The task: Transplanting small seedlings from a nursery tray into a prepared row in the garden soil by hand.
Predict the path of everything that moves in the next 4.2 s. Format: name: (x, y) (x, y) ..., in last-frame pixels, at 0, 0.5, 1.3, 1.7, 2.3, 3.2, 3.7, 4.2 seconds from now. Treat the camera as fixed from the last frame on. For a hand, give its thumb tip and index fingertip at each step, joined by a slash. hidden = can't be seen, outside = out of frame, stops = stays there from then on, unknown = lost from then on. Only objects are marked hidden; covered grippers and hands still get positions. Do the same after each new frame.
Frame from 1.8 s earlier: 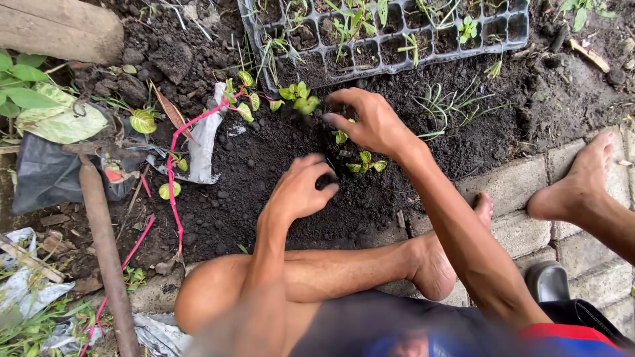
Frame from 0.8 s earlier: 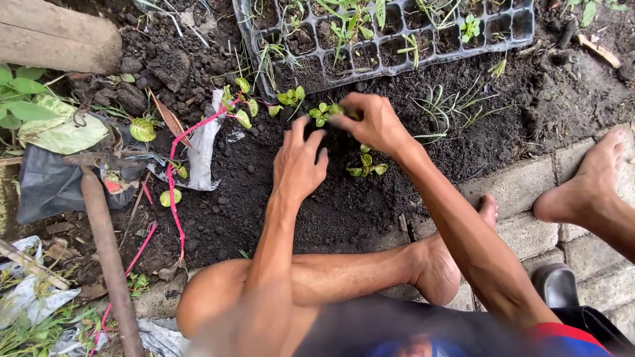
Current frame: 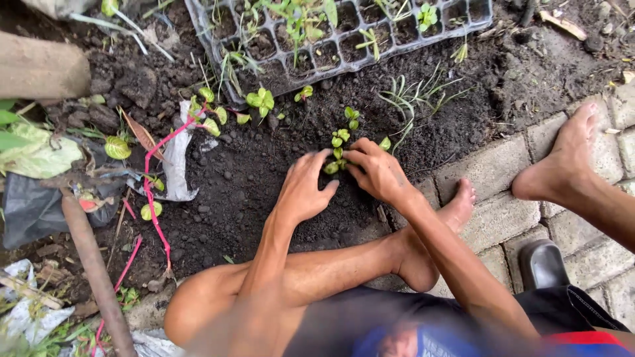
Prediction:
small round-leaved seedling: (334, 164) (324, 171) (302, 94) stops
small broad-leaved seedling: (340, 138) (340, 138) (340, 138) (319, 140) (322, 121) (326, 88) stops
small dark green seedling: (351, 117) (351, 117) (351, 117) (351, 117) (348, 123) (343, 132) (330, 88) (333, 76)
left hand: (334, 182)/(329, 153) (327, 189)/(318, 167) (316, 170)/(316, 162) (326, 172)/(320, 158) (312, 168)/(310, 153) (332, 155)/(325, 123) (328, 136)/(315, 115) (351, 164)/(350, 149)
right hand: (349, 168)/(345, 158) (337, 177)/(332, 162) (348, 154)/(348, 139) (334, 153)/(330, 140) (318, 124)/(317, 105) (350, 140)/(343, 123) (343, 116)/(335, 95) (365, 156)/(365, 141)

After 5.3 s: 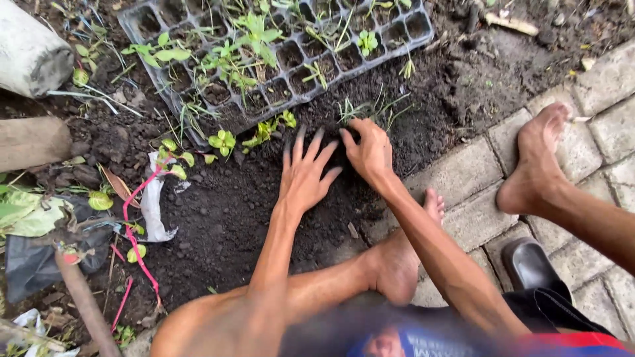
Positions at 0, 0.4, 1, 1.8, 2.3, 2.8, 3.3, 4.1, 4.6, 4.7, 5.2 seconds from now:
grass-like seedling clump: (349, 112) (345, 106) (355, 118) (326, 158) (311, 97) stops
thin grass-like seedling: (385, 107) (385, 107) (385, 107) (385, 107) (385, 107) (385, 107) (385, 107) (371, 107) hidden hidden hidden
left hand: (339, 167)/(334, 142) (352, 158)/(347, 133) (370, 161)/(361, 149) (361, 187)/(352, 178) (349, 180)/(344, 168) (377, 163)/(371, 147) (333, 181)/(329, 175) (375, 148)/(372, 137) (321, 142)/(334, 129) (318, 145)/(330, 133) (328, 113)/(326, 104)
right hand: (343, 133)/(349, 129) (347, 128)/(347, 125) (374, 140)/(373, 131) (350, 157)/(348, 155) (379, 148)/(380, 143) (377, 141)/(371, 138) (357, 132)/(354, 118) (381, 122)/(376, 113) (369, 98)/(370, 82) (375, 113)/(375, 100) (371, 126)/(373, 116)

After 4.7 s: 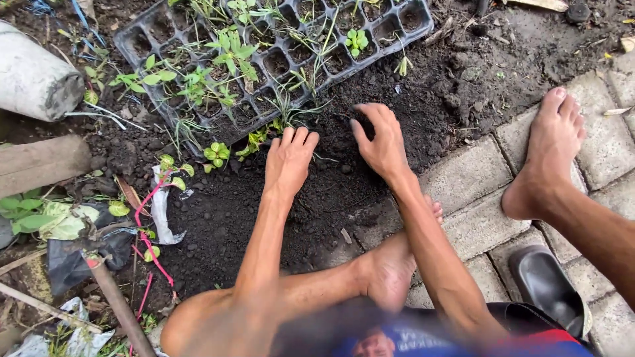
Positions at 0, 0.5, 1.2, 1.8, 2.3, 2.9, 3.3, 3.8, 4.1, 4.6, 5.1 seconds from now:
grass-like seedling clump: (287, 108) (287, 108) (287, 108) (287, 108) (287, 108) (293, 103) (287, 85) (293, 90) stops
left hand: (301, 153)/(311, 141) (307, 122)/(304, 113) (288, 112)/(279, 104) (283, 176)/(275, 164) (307, 185)/(307, 178) (337, 196)/(336, 189) (344, 189)/(343, 176) (380, 150)/(373, 128) (341, 180)/(328, 174) (274, 210)/(267, 197) (409, 150)/(392, 124)
right hand: (353, 122)/(354, 107) (352, 134)/(354, 123) (343, 133)/(344, 122) (332, 138)/(348, 120) (318, 143)/(335, 133) (298, 147)/(307, 135) (293, 106)/(299, 83) (388, 91)/(395, 71) (385, 89)/(391, 71) (388, 88)/(391, 73) (399, 80)/(393, 71)

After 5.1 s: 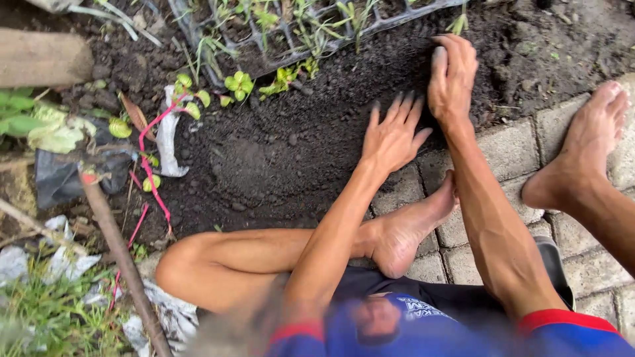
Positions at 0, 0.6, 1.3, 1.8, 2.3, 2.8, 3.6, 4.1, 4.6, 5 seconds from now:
grass-like seedling clump: (315, 38) (315, 38) (315, 38) (315, 38) (315, 38) (315, 38) (315, 38) (315, 38) (304, 42) (378, 91)
thin grass-like seedling: hidden hidden hidden hidden (349, 55) (401, 65) (401, 79) (409, 60) stops
left hand: (428, 129)/(416, 98) (358, 165)/(357, 155) (270, 178)/(260, 161) (258, 176)/(225, 153) (234, 169)/(228, 172) (385, 115)/(373, 87) (395, 104)/(396, 70) (372, 116)/(367, 88) (248, 151)/(223, 145) (278, 152)/(272, 153)
right hand: (441, 50)/(434, 39) (432, 57)/(432, 46) (320, 121)/(358, 105) (275, 166)/(277, 156) (353, 68)/(354, 62) (395, 102)/(392, 92) (406, 95)/(407, 77) (412, 92)/(411, 70) (294, 77)/(302, 70) (399, 119)/(403, 116)

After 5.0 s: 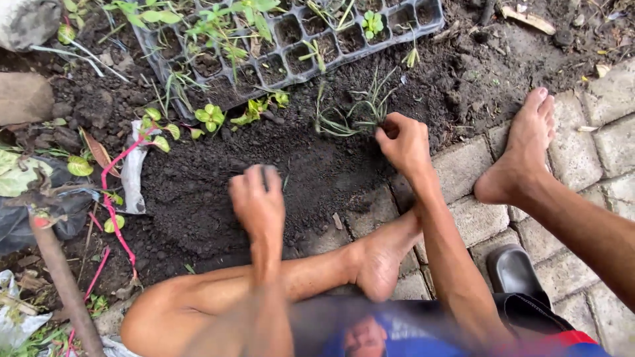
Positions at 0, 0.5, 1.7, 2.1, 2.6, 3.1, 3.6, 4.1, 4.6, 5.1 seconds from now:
grass-like seedling clump: (352, 116) (360, 116) (363, 120) (360, 114) (364, 97) (355, 119) (361, 122) (340, 145) (340, 145) (364, 138)
left hand: (269, 170)/(264, 171) (380, 161)/(369, 137) (328, 127)/(325, 127) (324, 114)/(322, 116) (262, 178)/(200, 172) (286, 174)/(273, 167) (357, 130)/(344, 97) (301, 177)/(282, 155) (287, 187)/(262, 173) (335, 171)/(323, 164)
right hand: (377, 133)/(380, 131) (383, 130)/(386, 127) (381, 131)/(385, 116) (379, 117)/(379, 112) (380, 98)/(376, 87) (370, 107)/(358, 110) (362, 115)/(358, 109) (317, 104)/(311, 91) (274, 93)/(275, 92) (355, 160)/(360, 155)

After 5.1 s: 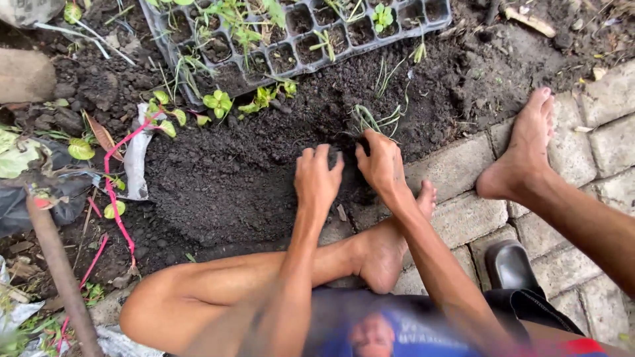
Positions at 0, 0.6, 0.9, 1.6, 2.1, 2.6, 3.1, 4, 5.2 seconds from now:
small broad-leaved seedling: (289, 87) (289, 87) (289, 87) (289, 87) (289, 89) (337, 119) (338, 119) (343, 113) (343, 113)
small dark green seedling: hidden hidden hidden hidden hidden (289, 87) (289, 87) (295, 118) (349, 146)
left hand: (339, 158)/(328, 151) (360, 152)/(360, 129) (317, 172)/(304, 144) (235, 144)/(191, 134) (257, 163)/(240, 156) (334, 134)/(319, 97) (338, 130)/(333, 113) (296, 162)/(259, 148) (332, 166)/(332, 142)
right hand: (360, 148)/(364, 144) (371, 148)/(367, 134) (339, 157)/(341, 138) (281, 109)/(276, 103) (287, 114)/(281, 106) (345, 121)/(338, 118) (344, 125)/(341, 119) (295, 126)/(293, 111) (347, 156)/(350, 134)

